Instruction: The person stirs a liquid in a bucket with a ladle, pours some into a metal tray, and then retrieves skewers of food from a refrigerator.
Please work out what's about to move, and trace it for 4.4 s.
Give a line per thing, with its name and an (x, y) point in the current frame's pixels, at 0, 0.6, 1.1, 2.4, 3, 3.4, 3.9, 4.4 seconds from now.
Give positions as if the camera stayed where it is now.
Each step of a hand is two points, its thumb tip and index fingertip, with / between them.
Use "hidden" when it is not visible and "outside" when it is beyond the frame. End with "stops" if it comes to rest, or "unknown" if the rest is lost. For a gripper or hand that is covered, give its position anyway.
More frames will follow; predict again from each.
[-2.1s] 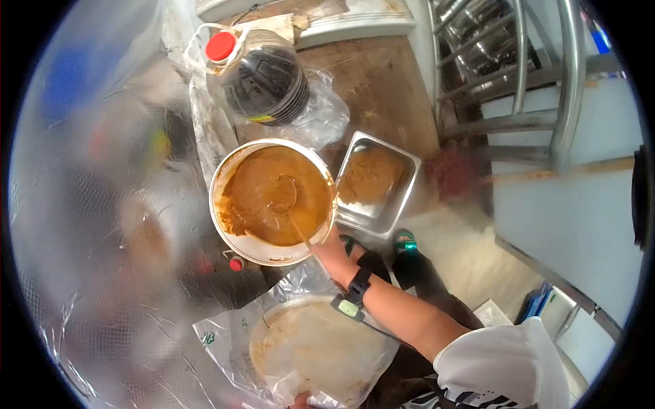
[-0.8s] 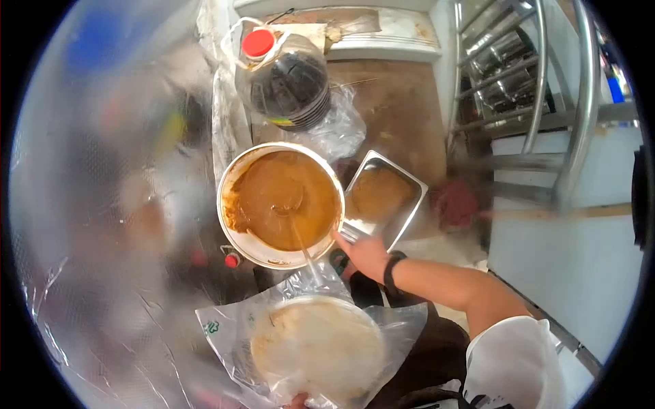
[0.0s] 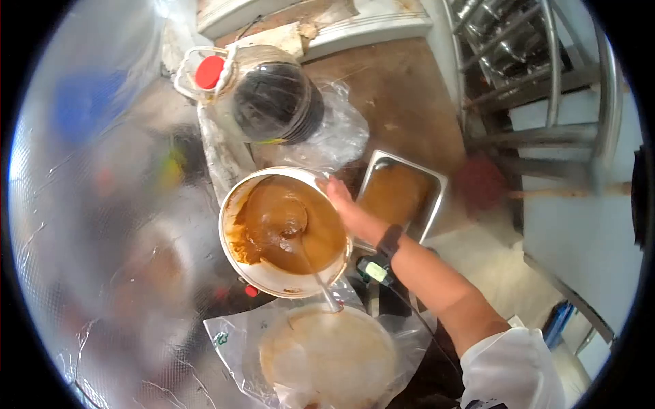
white bucket lid with plastic sheet: (327, 358) (332, 361) (320, 353) (297, 398) (190, 259) (276, 232) (295, 231) (295, 231)
left hand: (317, 404)/(318, 399) (325, 395)/(326, 389) (328, 386)/(328, 382) outside (240, 306)/(224, 299) (341, 273)/(325, 258) (381, 305)/(373, 287) (383, 312)/(366, 293)
right hand: (330, 180)/(328, 174) (364, 259)/(341, 245) (376, 211)/(363, 186) (442, 259)/(446, 240) (486, 294)/(491, 279) (483, 305)/(488, 292) (453, 257)/(457, 237) (481, 267)/(487, 246)

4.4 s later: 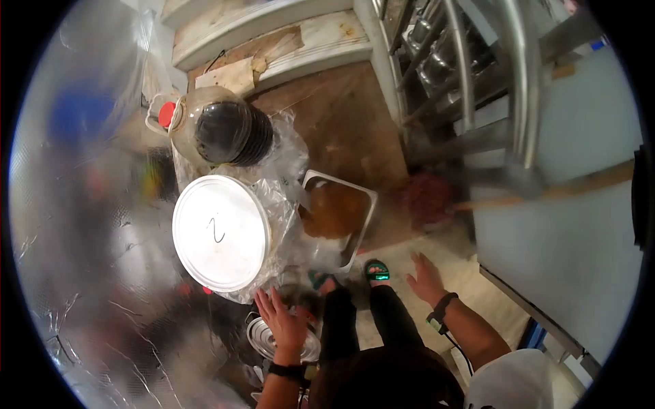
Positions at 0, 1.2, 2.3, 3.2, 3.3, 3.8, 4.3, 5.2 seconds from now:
left hand: (298, 307)/(276, 285) outside outside/(541, 400) (596, 339)/(604, 323) (604, 328)/(611, 311) unknown

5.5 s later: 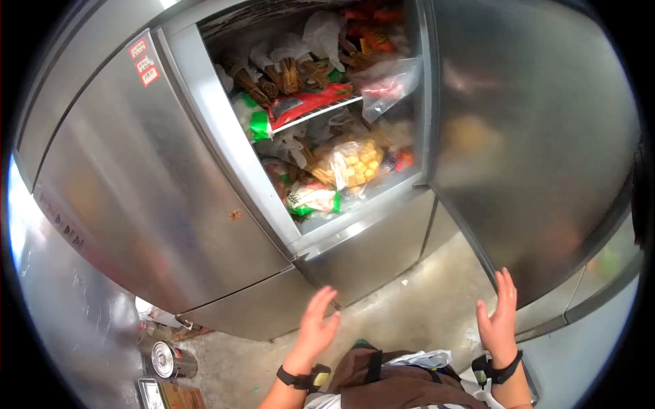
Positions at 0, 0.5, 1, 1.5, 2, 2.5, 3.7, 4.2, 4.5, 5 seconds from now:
clear bag of yellow food pieces: (350, 164) (350, 164) (350, 164) (350, 164) (344, 165) (332, 165) (332, 170) stops
left hand: (337, 312)/(335, 292) (293, 249)/(290, 232) (314, 243)/(312, 226) (332, 238)/(329, 224) (337, 240)/(331, 227) (339, 248)/(333, 236) (341, 251)/(334, 241) (341, 254)/(334, 245) (335, 255)/(328, 248) (335, 257)/(327, 249)
right hand: (487, 300)/(503, 271) (409, 208)/(415, 191) (393, 152)/(397, 148) (390, 142)/(391, 135) (341, 161)/(345, 151) (325, 143)/(318, 137) (350, 154)/(348, 146) (351, 131)/(348, 125) (354, 141)/(350, 134) (347, 141)/(343, 135)

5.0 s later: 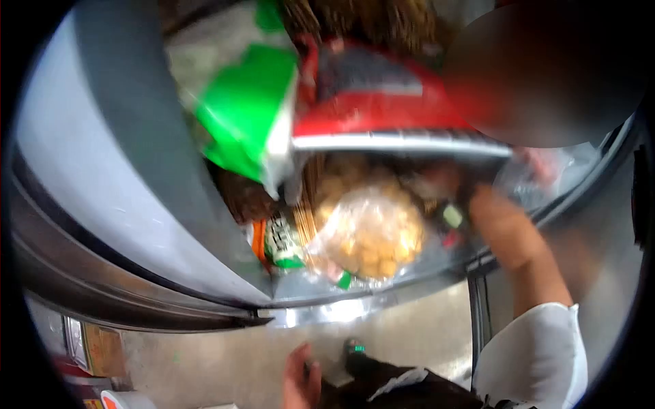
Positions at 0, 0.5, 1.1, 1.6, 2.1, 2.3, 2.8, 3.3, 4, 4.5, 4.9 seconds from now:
white yellow-labeled bag of skewers: hidden (427, 195) (432, 182) (422, 188) (290, 207) (357, 222) (349, 231) (340, 229) (361, 239) (355, 240) (361, 242)
left hand: (315, 361)/(308, 347) (309, 381)/(300, 364) (367, 368)/(367, 349) (413, 313)/(395, 282) (343, 343)/(339, 333) (371, 375)/(373, 365) (379, 368)/(376, 365) (368, 361)/(374, 361) (360, 361)/(360, 360) (353, 356)/(359, 353) (359, 359)/(362, 356)
right hand: (408, 174)/(404, 158) (438, 165)/(423, 162) (432, 166)/(430, 163) (395, 340)/(398, 309) (368, 390)/(350, 360) (386, 337)/(395, 298) (388, 321)/(403, 318) (439, 342)/(429, 352) (424, 284)/(431, 284) (396, 341)/(406, 320) (350, 337)/(349, 315)

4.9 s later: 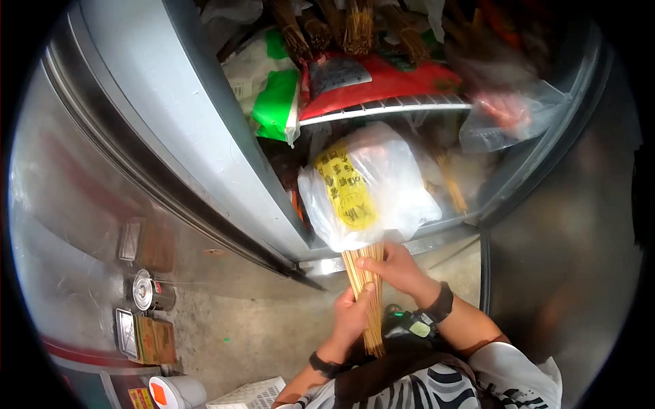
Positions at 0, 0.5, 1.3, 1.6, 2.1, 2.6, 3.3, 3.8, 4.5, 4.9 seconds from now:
white yellow-labeled bag of skewers: (366, 189) (365, 184) (367, 162) (352, 155) (388, 158) (403, 155) (389, 167) (402, 169) (396, 190) (391, 157)
large bunch of sausage skewers: hidden (383, 267) (422, 236) (390, 229) (416, 268) (445, 256) (441, 200) (462, 203) (480, 206) (444, 232)
left hand: (372, 285)/(375, 284) (368, 278)/(370, 270) (358, 288)/(354, 290) (354, 230)/(352, 235) (393, 254)/(390, 258) (404, 248)/(403, 253) (411, 283)/(414, 282) (405, 287)/(403, 286) (360, 299)/(356, 292) (393, 211)/(390, 215)
right hand: (361, 260)/(363, 248) (375, 249)/(372, 240) (412, 210)/(410, 211) (405, 266)/(409, 257) (437, 291)/(443, 279) (448, 291)/(454, 281) (422, 247)/(426, 238) (436, 240)/(440, 234) (458, 240)/(460, 234) (437, 275)/(438, 266)

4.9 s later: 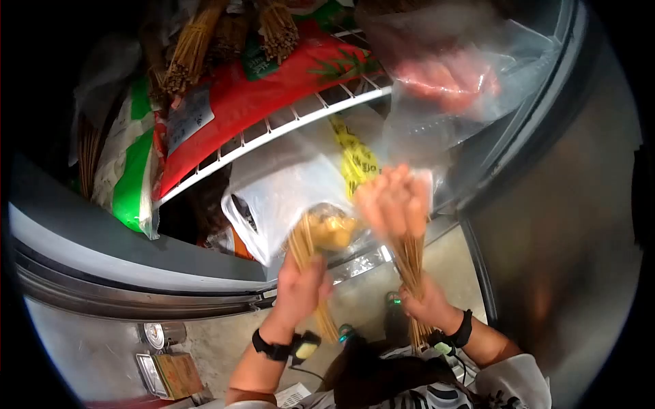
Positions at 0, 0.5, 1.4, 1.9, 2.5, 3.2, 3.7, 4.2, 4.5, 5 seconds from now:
plain steel refrigerator door: hidden hidden hidden hidden (370, 269) (370, 269) (370, 269) (362, 275) (362, 275) (396, 299)
white yellow-labeled bag of skewers: (302, 184) (334, 140) (328, 138) (328, 138) (328, 138) (328, 138) (328, 138) hidden hidden hidden
large bunch of sausage skewers: (405, 243) (409, 269) (353, 234) (284, 258) (268, 257) (281, 322) (273, 396) outside outside outside
small bunch of sausage skewers: (403, 177) (403, 177) (403, 177) (386, 151) (387, 212) (266, 316) hidden hidden hidden hidden
left hand: (318, 252)/(317, 255) (322, 117)/(317, 97) (386, 332)/(383, 319) (338, 341)/(337, 341) (328, 345)/(325, 344) (347, 396)/(342, 392) outside outside outside outside
right hand: (402, 296)/(403, 285) (421, 307)/(422, 290) (352, 305)/(354, 284) (397, 171)/(402, 179) (406, 285)/(411, 291) (351, 398)/(355, 392) (337, 384)/(337, 375) (277, 323)/(271, 308) (287, 310)/(284, 297) (329, 373)/(334, 366)

